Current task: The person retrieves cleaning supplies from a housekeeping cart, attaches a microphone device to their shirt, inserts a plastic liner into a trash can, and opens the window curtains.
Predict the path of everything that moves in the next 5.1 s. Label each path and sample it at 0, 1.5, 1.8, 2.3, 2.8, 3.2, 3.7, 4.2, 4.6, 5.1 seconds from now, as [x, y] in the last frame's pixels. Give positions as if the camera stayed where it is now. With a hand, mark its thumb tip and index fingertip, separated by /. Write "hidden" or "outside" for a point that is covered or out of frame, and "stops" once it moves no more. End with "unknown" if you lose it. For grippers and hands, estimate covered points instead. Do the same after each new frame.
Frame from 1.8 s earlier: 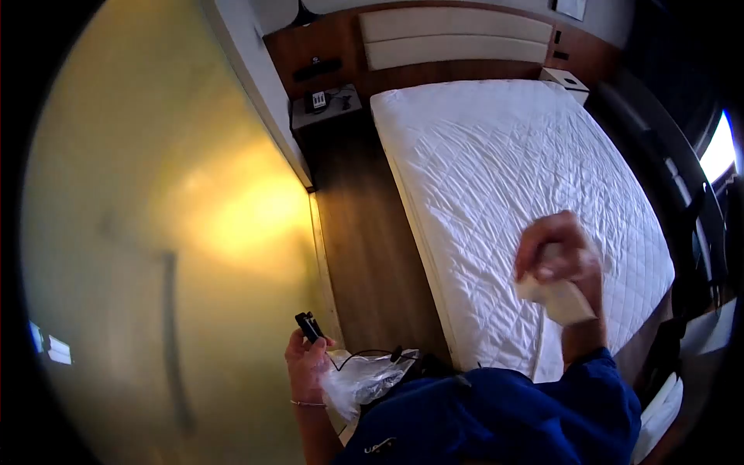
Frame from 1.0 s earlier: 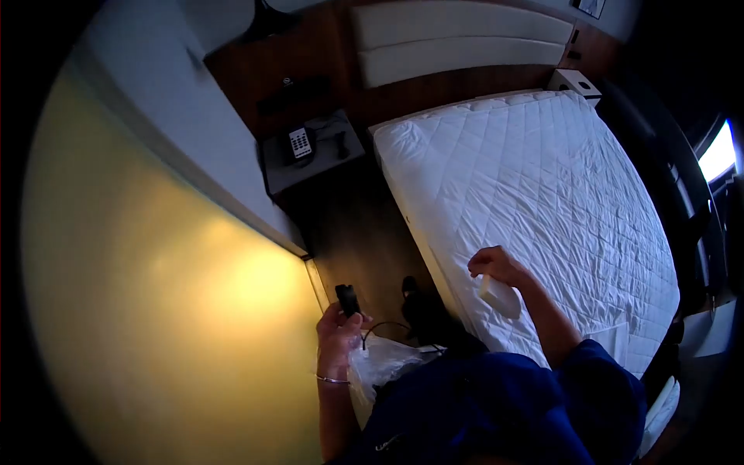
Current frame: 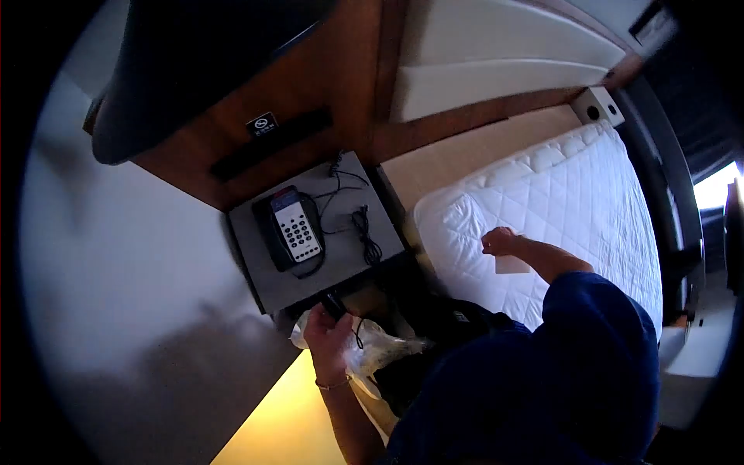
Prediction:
small black clip-on radio device: [334, 307] [385, 321] [414, 291] [420, 286] [416, 284] [418, 296] [416, 297] [414, 293] [402, 280] [404, 275]
clear plastic trash liner: [366, 349] [415, 300] [421, 283] [429, 282] [430, 287] [430, 293] [431, 293] [426, 290] [412, 294] [393, 291]
bundled black charging cable: [365, 235] [365, 235] [365, 235] [365, 235] [366, 245] [368, 245] [370, 237] [374, 236] [393, 256] [392, 232]
white folded tissue: [511, 263] hidden [492, 226] [492, 226] hidden hidden hidden hidden hidden hidden
black microphone cord with clip: hidden [451, 265] [485, 246] [483, 245] [486, 251] [489, 247] [489, 249] [488, 248] [477, 255] [472, 249]
left hand: [347, 315]/[338, 305] [403, 317]/[384, 317] [431, 291]/[413, 288] [436, 286]/[420, 284] [433, 281]/[415, 281] [434, 292]/[417, 287] [432, 292]/[414, 290] [429, 290]/[414, 286] [412, 286]/[397, 276] [413, 282]/[399, 271]
right hand: [483, 253]/[490, 248] [305, 164]/[302, 168] [385, 202]/[386, 204] [375, 211]/[367, 208] [369, 219]/[363, 216] [374, 223]/[369, 215] [375, 215]/[374, 210] [368, 228]/[364, 229] [399, 255]/[390, 261] [408, 255]/[401, 257]

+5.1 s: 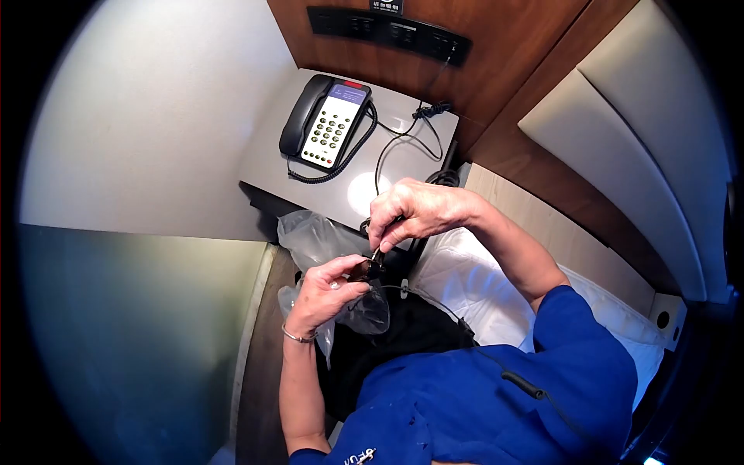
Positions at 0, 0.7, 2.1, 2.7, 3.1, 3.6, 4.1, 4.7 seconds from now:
small black clip-on radio device: [365, 270] [316, 252] [335, 251] [343, 248] [342, 245] [341, 244] [345, 241] [347, 240]
clear plastic trash liner: [335, 273] [351, 290] [354, 294] [354, 288] [356, 290] stops
bundled black charging cable: [401, 209] [375, 231] [389, 222] [390, 250] [391, 255] [391, 258] [399, 260] [400, 260]
black microphone cord with clip: [465, 328] [458, 311] [461, 301] [474, 303] [476, 299] [461, 313] [472, 318] [476, 309]
left hand: [365, 289]/[366, 261] [313, 259]/[324, 245] [341, 250]/[335, 247] [346, 252]/[333, 234] [344, 249]/[332, 233] [342, 237]/[337, 231] [340, 240]/[343, 233] [338, 242]/[343, 232]
right hand: [388, 253]/[378, 246] [377, 238]/[373, 232] [381, 205]/[377, 210] [373, 238]/[373, 244] [371, 244]/[368, 244] [366, 245]/[365, 239] [370, 239]/[368, 238] [373, 241]/[368, 237]

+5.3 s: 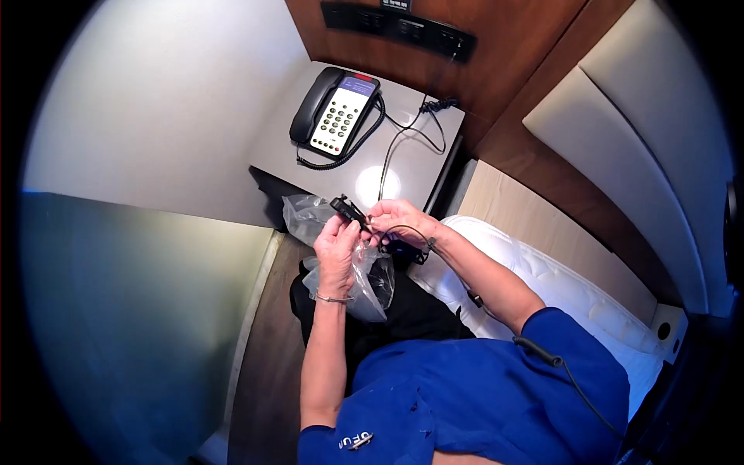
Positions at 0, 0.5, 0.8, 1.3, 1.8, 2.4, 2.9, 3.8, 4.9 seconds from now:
small black clip-on radio device: [349, 212] [380, 236] [361, 226] [371, 239] [379, 265] [381, 266] [356, 269] [349, 283] [333, 304]
clear plastic trash liner: [360, 270] [336, 259] [336, 258] [348, 273] [338, 262] [343, 263] [369, 296] [372, 318] [360, 337]
bundled black charging cable: [402, 248] [398, 233] [397, 245] [406, 246] [419, 250] [422, 243] [421, 229] [399, 231] [395, 221]
black microphone cord with clip: [474, 299] [460, 333] [491, 307] [501, 304] [500, 301] [504, 298] [436, 299] [426, 325] [431, 336]
left hand: [357, 223]/[356, 211] [374, 247]/[376, 232] [373, 241]/[368, 231] [363, 249]/[362, 239] [375, 275]/[379, 257] [368, 278]/[377, 261] [343, 283]/[359, 262] [334, 302]/[351, 269] [320, 324]/[331, 292]
right hand: [376, 219]/[369, 219] [380, 215]/[374, 219] [374, 238]/[365, 231] [383, 242]/[381, 245] [388, 264]/[395, 262] [383, 241]/[387, 249] [394, 201]/[391, 204] [392, 198]/[392, 197] [394, 191]/[391, 193]

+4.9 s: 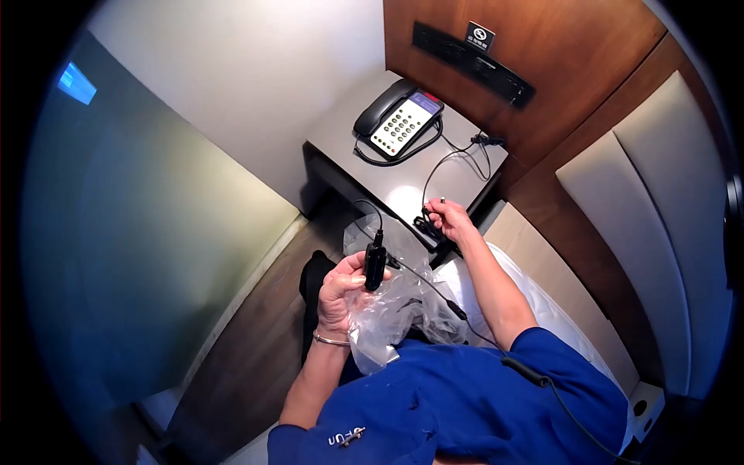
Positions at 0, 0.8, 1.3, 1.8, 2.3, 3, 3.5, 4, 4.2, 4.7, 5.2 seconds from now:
small black clip-on radio device: [374, 265] [367, 270] [374, 270] [396, 257] [390, 278] [357, 253] [324, 230] [344, 231] [352, 232] [374, 233] [380, 235]
clear plastic trash liner: [389, 302] [393, 297] [394, 299] [412, 300] [419, 288] [396, 281] [379, 244] [220, 291] [275, 288] [330, 301] [328, 302]
bundled black charging cable: [428, 228] [428, 228] [435, 225] [452, 254] [445, 194] [454, 210] [444, 184] [438, 199] [445, 206] [452, 224] [456, 223]
black microphone cord with clip: [457, 310] [453, 318] [456, 313] [490, 309] [515, 315] [529, 300] stops
left hand: [357, 280]/[375, 254] [353, 283]/[368, 259] [367, 282]/[373, 242] [389, 236]/[413, 243] [399, 259]/[407, 269] [364, 256]/[368, 247] [330, 236]/[324, 227] [269, 294]/[269, 294] [351, 288]/[350, 282] [369, 227]/[381, 234] [375, 227]/[381, 231]
right hand: [434, 201]/[430, 202] [433, 201]/[430, 203] [430, 199]/[427, 202] [407, 234]/[408, 240] [432, 170]/[436, 181] [417, 194]/[410, 194] [449, 158]/[447, 157] [427, 178]/[423, 178] [419, 193]/[415, 192] [407, 227]/[404, 224] [407, 229]/[404, 225]

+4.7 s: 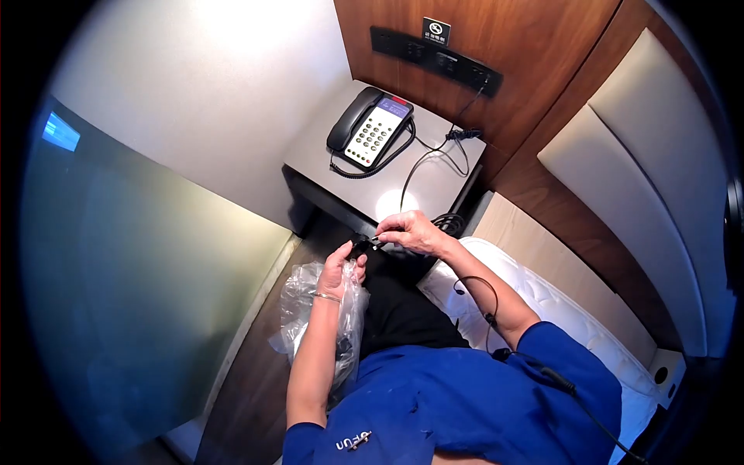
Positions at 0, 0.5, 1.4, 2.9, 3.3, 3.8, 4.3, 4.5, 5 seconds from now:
small black clip-on radio device: [359, 246] [365, 247] [370, 235] [377, 184] stops
clear plastic trash liner: [322, 320] [321, 321] [334, 318] [335, 320] [336, 320] [319, 330] [323, 330] [327, 335] [328, 344]
bundled black charging cable: [432, 228] [437, 226] [437, 227] [421, 204] stops
black microphone cord with clip: [491, 319] [491, 319] [491, 319] [491, 319] [491, 319] [484, 349] [443, 344] [409, 366] [394, 361]
left hand: [349, 244]/[362, 249] [356, 242]/[363, 245] [363, 224]/[372, 233] [405, 275]/[407, 273] [400, 281]/[401, 276] [368, 295]/[368, 292] [379, 300]/[382, 298] [389, 314]/[394, 306] [390, 342]/[400, 330]
right hand: [385, 240]/[382, 237] [386, 241]/[383, 237] [389, 232]/[387, 229] [431, 178]/[425, 176] [475, 249]/[468, 247] [454, 325]/[451, 314] [440, 249]/[427, 245] [420, 281]/[401, 278] [403, 279]/[387, 276]

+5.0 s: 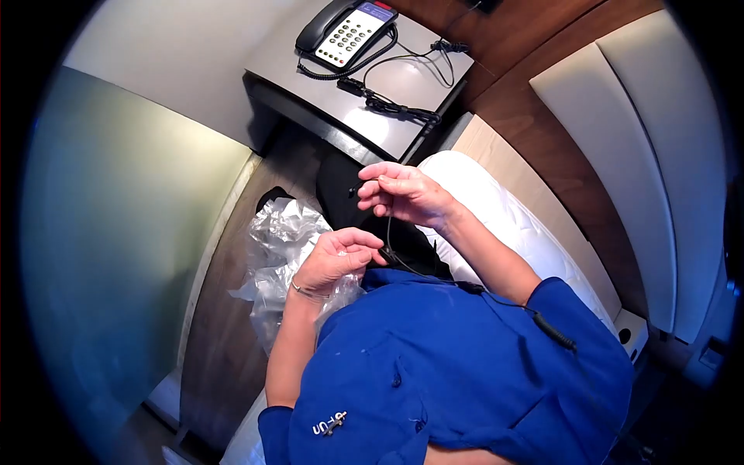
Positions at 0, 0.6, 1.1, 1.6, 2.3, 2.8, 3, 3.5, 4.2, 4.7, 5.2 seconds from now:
clear plastic trash liner: [291, 265] [279, 263] [288, 265] [287, 265] [287, 263] [298, 269] [299, 269] [306, 264] [305, 261] [326, 259] [311, 254]
black microphone cord with clip: [407, 267] [443, 270] [396, 286] [416, 296] [395, 351] [402, 351] [425, 321] [391, 365] [386, 367] [440, 302] [438, 303]
left hand: [369, 259]/[380, 244] [355, 301]/[363, 285] [367, 253]/[384, 238] [363, 263]/[384, 261] [380, 378]/[397, 365] [387, 374]/[395, 363] [392, 387]/[404, 376] [377, 368]/[372, 363] [369, 363]/[368, 355] [315, 296]/[322, 288] [367, 352]/[389, 344]
right hand: [385, 178]/[364, 176] [405, 245]/[387, 249] [380, 177]/[366, 171] [387, 259]/[358, 262] [427, 357]/[410, 346] [437, 355]/[421, 344] [464, 355]/[451, 341] [423, 363]/[408, 346] [414, 360]/[416, 343] [465, 261]/[410, 226] [421, 301]/[407, 293]

